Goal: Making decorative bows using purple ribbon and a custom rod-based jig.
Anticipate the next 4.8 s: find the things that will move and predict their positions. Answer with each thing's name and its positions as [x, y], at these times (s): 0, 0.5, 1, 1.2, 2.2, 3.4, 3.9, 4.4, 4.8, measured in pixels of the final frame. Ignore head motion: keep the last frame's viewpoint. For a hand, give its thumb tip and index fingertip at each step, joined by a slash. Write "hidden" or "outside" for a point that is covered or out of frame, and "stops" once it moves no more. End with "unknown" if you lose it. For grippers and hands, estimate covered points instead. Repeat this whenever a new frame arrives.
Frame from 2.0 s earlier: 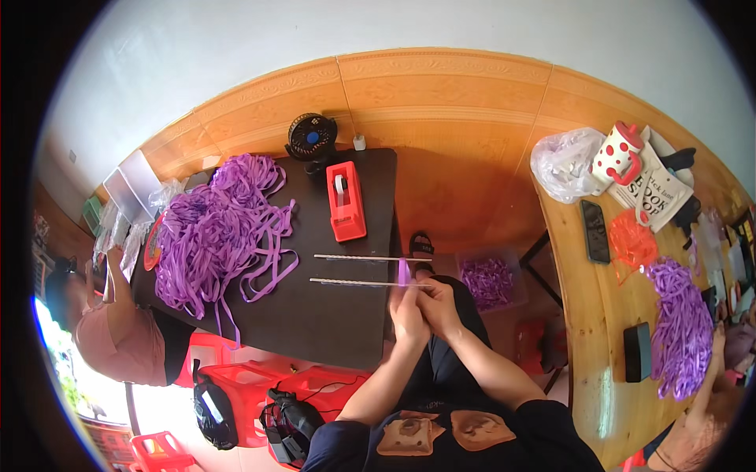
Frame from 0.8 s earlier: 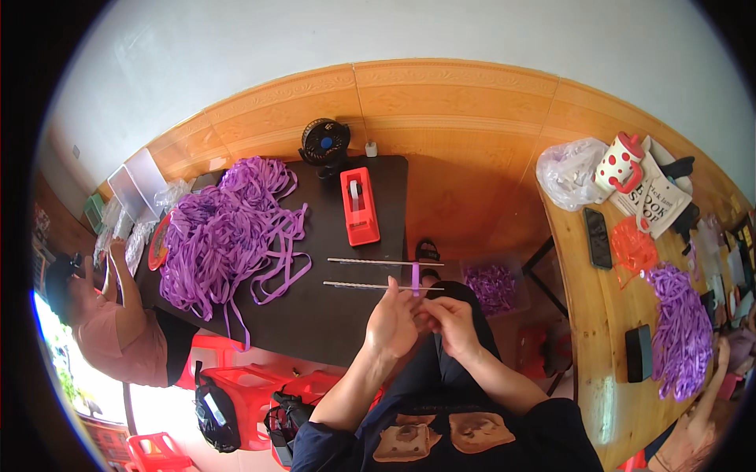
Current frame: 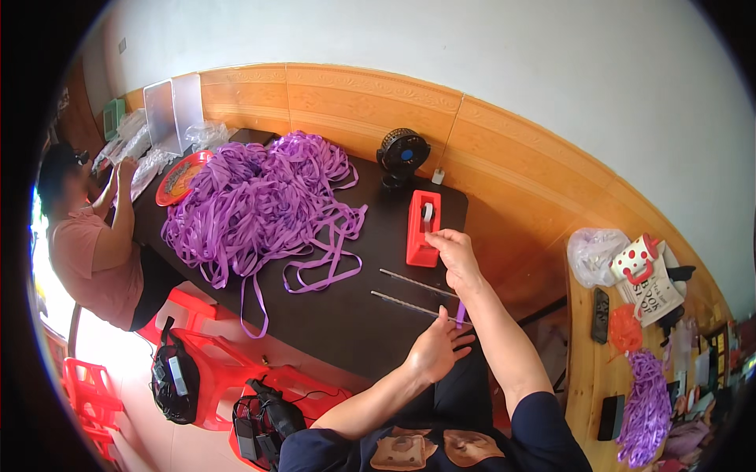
piece of clear tape: [428, 232] [431, 248] [438, 259] [456, 275] [456, 305] [463, 307] hidden hidden hidden
right hand: [427, 233]/[424, 238] [432, 252]/[431, 257] [438, 261]/[442, 267] [460, 284]/[459, 287] [459, 313]/[462, 314] [474, 314]/[469, 318] [488, 309]/[478, 320] [464, 317]/[456, 311] [448, 317]/[445, 311]

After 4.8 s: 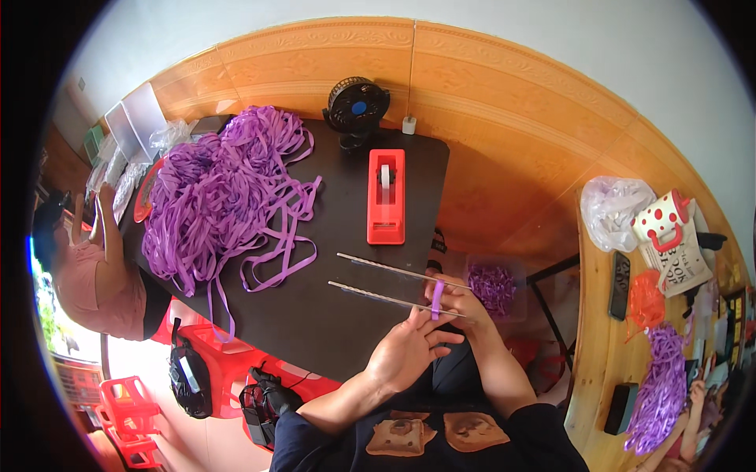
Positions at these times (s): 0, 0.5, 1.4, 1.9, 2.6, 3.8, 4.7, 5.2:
purple ribbon: hidden hidden hidden hidden hidden hidden [194, 128] [262, 346]
left hand: [411, 306]/[447, 308] [411, 307]/[447, 309] [413, 305]/[450, 307] [407, 304]/[446, 308] [406, 304]/[444, 308] [383, 332]/[390, 320] [184, 114]/[199, 112] [243, 173]/[285, 186]
right hand: [431, 297]/[427, 289] [435, 294]/[429, 278] [443, 292]/[443, 259] [473, 278]/[432, 258] [438, 292]/[431, 256] [568, 390]/[569, 372] outside [442, 417]/[448, 409]

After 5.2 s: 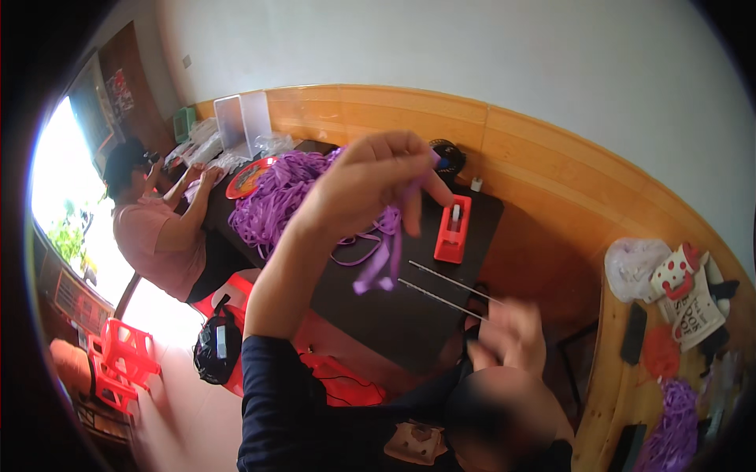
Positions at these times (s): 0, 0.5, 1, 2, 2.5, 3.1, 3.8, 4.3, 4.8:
purple ribbon: [387, 242] [462, 325] [512, 360] [518, 338] [512, 374] [487, 310] [471, 334] [460, 343] [459, 342]
left hand: [422, 153]/[432, 167] [443, 247]/[447, 242] [501, 369]/[512, 365] [506, 390]/[518, 386] [500, 370]/[505, 370] [477, 326]/[480, 321] [462, 362]/[472, 365] [433, 387]/[444, 389] [426, 390]/[432, 388]
right hand: [472, 360]/[480, 337] [506, 338]/[491, 339] [528, 339]/[518, 339] [536, 371]/[540, 357] [525, 342]/[524, 330] [495, 293]/[496, 280] [457, 355]/[456, 343] [445, 381]/[434, 383] [445, 374]/[445, 377]

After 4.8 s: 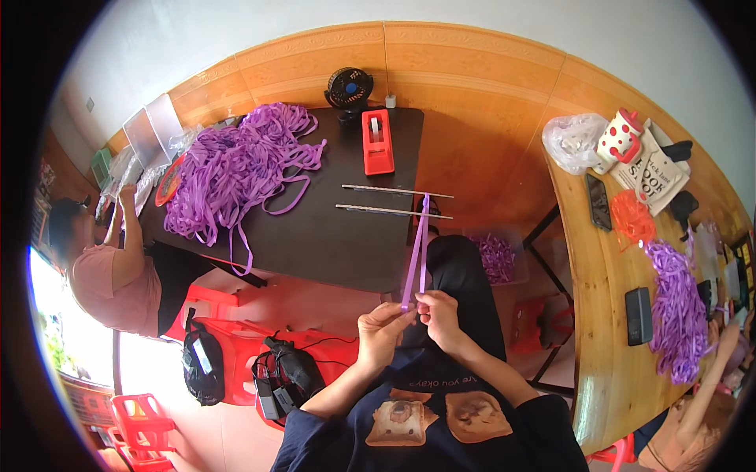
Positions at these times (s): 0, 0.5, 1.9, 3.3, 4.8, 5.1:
purple ribbon: [421, 254] [427, 250] [424, 262] [488, 288] [445, 298] [433, 281]
left hand: [406, 312]/[411, 308] [379, 297]/[378, 294] [410, 326]/[410, 319] [470, 265]/[475, 271] [288, 245]/[298, 238] [240, 263]/[244, 256]
right hand: [420, 294]/[421, 298] [422, 294]/[424, 289] [416, 334]/[420, 313] [507, 323]/[515, 306] [597, 277]/[596, 268] [611, 283]/[612, 276]

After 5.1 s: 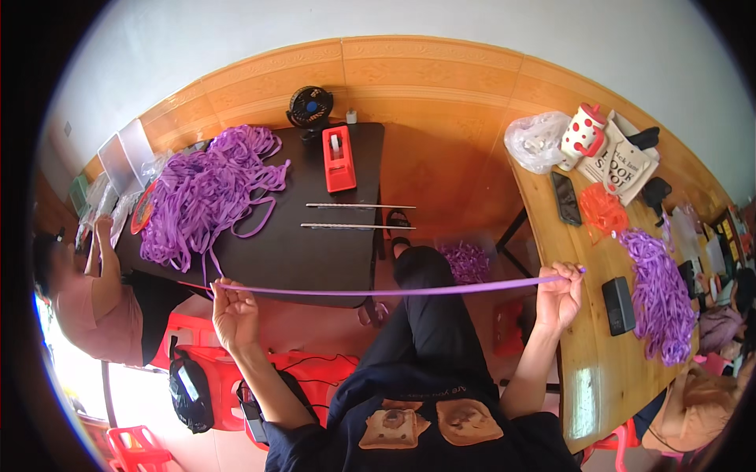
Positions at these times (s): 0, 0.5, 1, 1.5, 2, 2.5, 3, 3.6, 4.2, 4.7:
purple ribbon: [399, 293] [412, 295] [408, 301] [388, 302] [378, 304] [383, 300] [401, 318] [403, 324] [408, 311] [407, 314]
left hand: [213, 288]/[217, 281] [217, 291]/[222, 286] [214, 295]/[220, 293] [223, 296]/[227, 295] [227, 294]/[229, 294] [230, 289]/[234, 289] [272, 280]/[274, 273] [394, 310]/[396, 302] [398, 313]/[401, 306] [399, 315]/[400, 309]
right hand: [584, 276]/[584, 270] [580, 278]/[575, 274] [580, 285]/[578, 278] [586, 284]/[585, 279] [587, 281]/[586, 279] [588, 282]/[587, 280] [574, 278]/[574, 273] [417, 306]/[414, 299] [416, 305]/[413, 301] [417, 311]/[413, 304]

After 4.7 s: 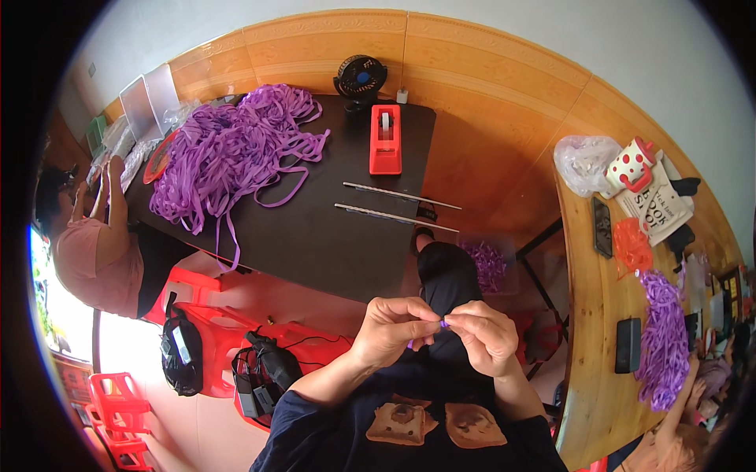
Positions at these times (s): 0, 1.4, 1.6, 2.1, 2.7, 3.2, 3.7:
purple ribbon: [442, 326] [445, 330] [454, 285] [437, 221] [434, 249] [420, 275] [418, 284]
left hand: [432, 324]/[436, 319] [451, 318]/[455, 312] [457, 282]/[461, 277] [438, 236]/[438, 226] [437, 282]/[438, 276] [413, 313]/[415, 310] [413, 310]/[413, 300]
right hand: [452, 324]/[451, 317] [470, 285]/[466, 277] [481, 246]/[479, 240] [439, 197]/[434, 193] [427, 246]/[425, 244] [408, 334]/[405, 338] [402, 353]/[397, 354]

